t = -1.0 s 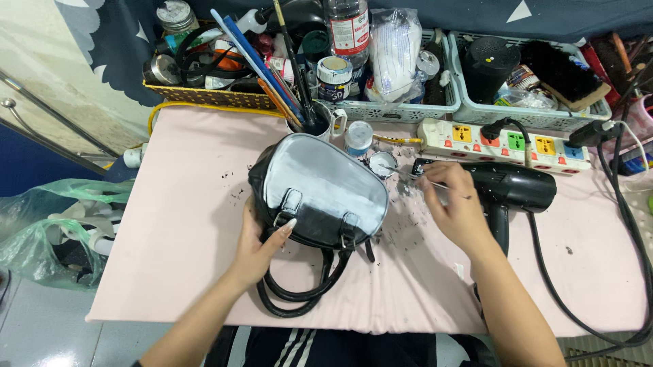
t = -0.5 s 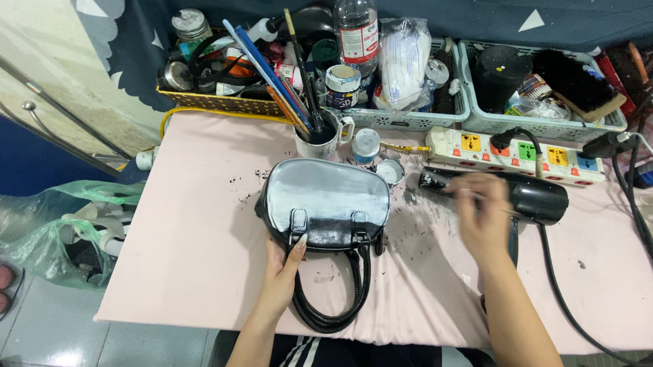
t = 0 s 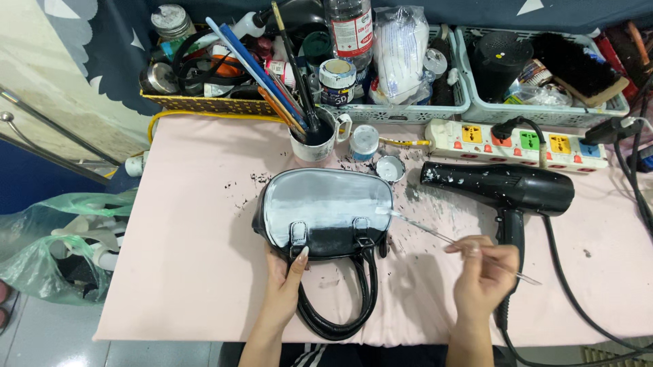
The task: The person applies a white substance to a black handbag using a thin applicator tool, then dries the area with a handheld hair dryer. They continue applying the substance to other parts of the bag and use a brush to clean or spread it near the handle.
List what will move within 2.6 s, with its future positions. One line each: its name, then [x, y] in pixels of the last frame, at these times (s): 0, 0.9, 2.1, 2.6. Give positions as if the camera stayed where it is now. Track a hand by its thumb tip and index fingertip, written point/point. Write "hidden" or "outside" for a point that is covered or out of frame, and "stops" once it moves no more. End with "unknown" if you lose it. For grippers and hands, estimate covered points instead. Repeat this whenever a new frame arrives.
thin clear-handled paintbrush: [461, 246] [447, 257] [449, 265] [457, 281]
right hand: [470, 244]/[478, 249] [447, 251]/[457, 256] [466, 263]/[470, 272] [473, 269]/[472, 278]

